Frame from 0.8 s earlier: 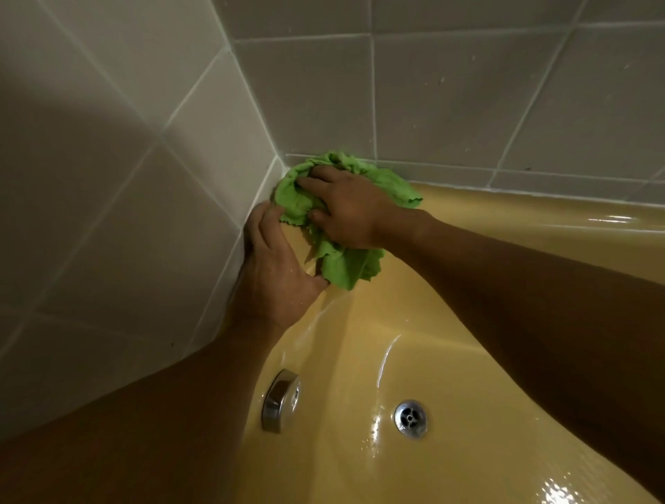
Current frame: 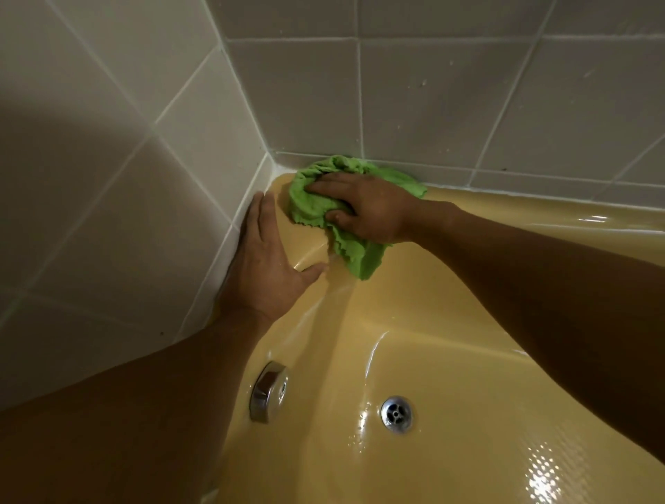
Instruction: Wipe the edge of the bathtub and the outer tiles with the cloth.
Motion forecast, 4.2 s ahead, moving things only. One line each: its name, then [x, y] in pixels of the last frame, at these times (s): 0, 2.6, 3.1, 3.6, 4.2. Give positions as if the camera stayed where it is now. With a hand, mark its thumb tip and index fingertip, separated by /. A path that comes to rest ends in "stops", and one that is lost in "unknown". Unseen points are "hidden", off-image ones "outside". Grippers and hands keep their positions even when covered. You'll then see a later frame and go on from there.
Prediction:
green cleaning cloth: [348, 208] [342, 211] [333, 225] [338, 211] [305, 255]
right hand: [331, 213]/[312, 180] [311, 209]/[303, 188] [310, 237]/[293, 215] [306, 213]/[296, 191] [287, 272]/[266, 254]

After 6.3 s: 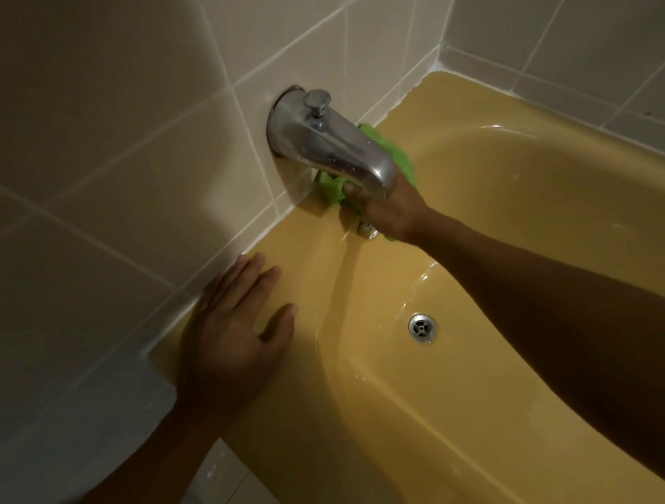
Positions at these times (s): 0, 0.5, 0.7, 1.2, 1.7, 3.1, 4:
green cleaning cloth: [374, 171] [303, 287] [315, 264] [283, 270] [249, 423] [224, 381] [256, 403]
left hand: [289, 306]/[274, 267] [239, 325]/[223, 286] [220, 321]/[210, 281] [182, 326]/[184, 287] [175, 322]/[195, 294] [152, 358]/[162, 348] [181, 354]/[204, 310]
right hand: [343, 190]/[339, 176] [297, 270]/[283, 275] [304, 224]/[291, 225] [250, 291]/[238, 273] [223, 425]/[208, 430] [184, 430]/[210, 330] [215, 443]/[208, 390]

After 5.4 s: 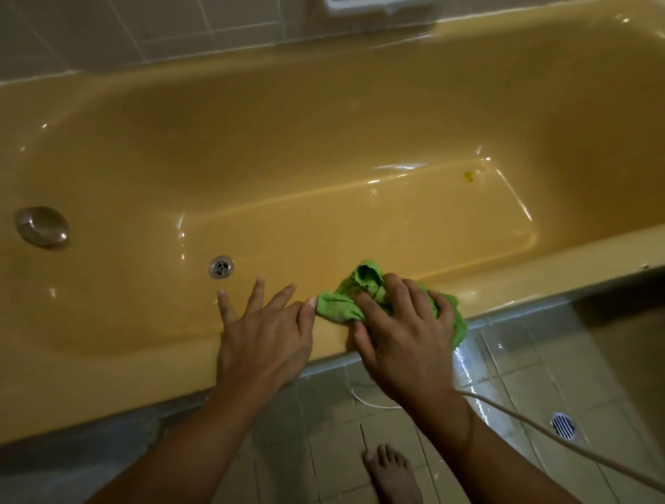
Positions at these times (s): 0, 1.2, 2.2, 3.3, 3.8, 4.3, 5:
green cleaning cloth: [379, 299] [604, 246] outside outside outside outside hidden
left hand: [313, 301]/[309, 301] [562, 278]/[512, 259] outside outside outside outside unknown
right hand: [361, 323]/[366, 296] [596, 255]/[586, 242] outside outside outside outside unknown

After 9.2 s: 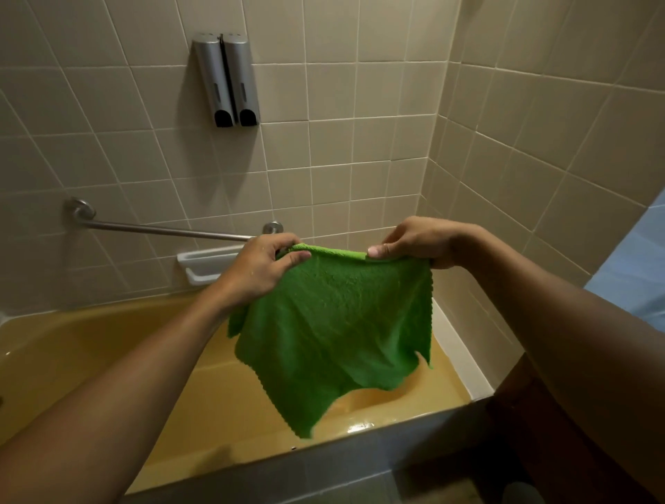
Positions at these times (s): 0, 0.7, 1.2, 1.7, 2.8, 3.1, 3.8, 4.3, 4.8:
green cleaning cloth: [332, 322] [250, 332] [310, 306] [337, 299] [323, 310] [327, 322] [348, 274] [364, 271] [370, 288]
left hand: [308, 253]/[307, 260] [286, 268]/[294, 269] [263, 291]/[263, 294] [235, 262]/[245, 259] [336, 254]/[328, 214] [347, 255]/[332, 211] [345, 258]/[339, 243] [340, 267]/[357, 241] [314, 251]/[320, 253]
right hand: [372, 256]/[377, 268] [313, 288]/[301, 255] [338, 216]/[325, 218] [436, 240]/[435, 243] [344, 236]/[324, 218] [344, 247]/[317, 238] [348, 199]/[348, 197] [370, 182]/[370, 176] [395, 201]/[399, 198]

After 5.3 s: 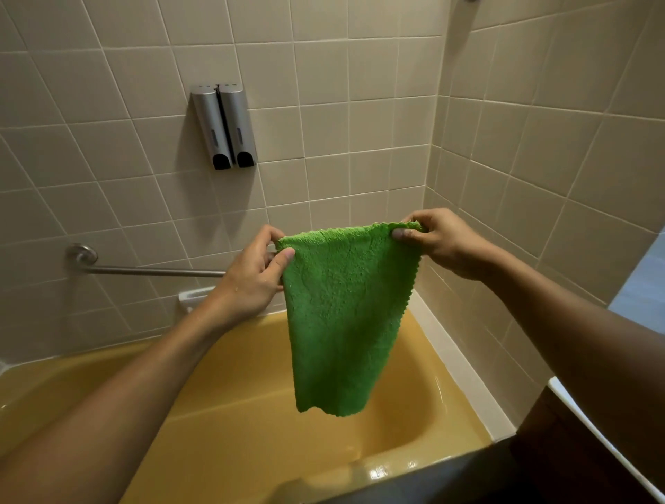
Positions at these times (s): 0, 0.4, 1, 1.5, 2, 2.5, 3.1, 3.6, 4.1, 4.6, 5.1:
green cleaning cloth: [343, 312] [350, 342] [333, 348] [336, 309] [347, 377] [332, 341] [345, 347] [341, 337] [327, 300] [329, 333] [329, 326]
left hand: [292, 248]/[291, 252] [286, 266]/[287, 274] [273, 298]/[262, 281] [268, 261]/[227, 232] [303, 339]/[300, 322] [291, 329]/[287, 302] [293, 317]/[297, 303] [308, 312]/[307, 289] [270, 272]/[274, 273] [310, 287]/[314, 297] [305, 286]/[320, 289]
right hand: [392, 235]/[396, 239] [380, 257]/[376, 271] [368, 315]/[375, 275] [366, 259]/[375, 228] [358, 325]/[367, 327] [373, 309]/[375, 291] [387, 321]/[372, 302] [381, 277]/[382, 278] [368, 255]/[365, 258] [327, 273]/[327, 286] [318, 295]/[319, 282]

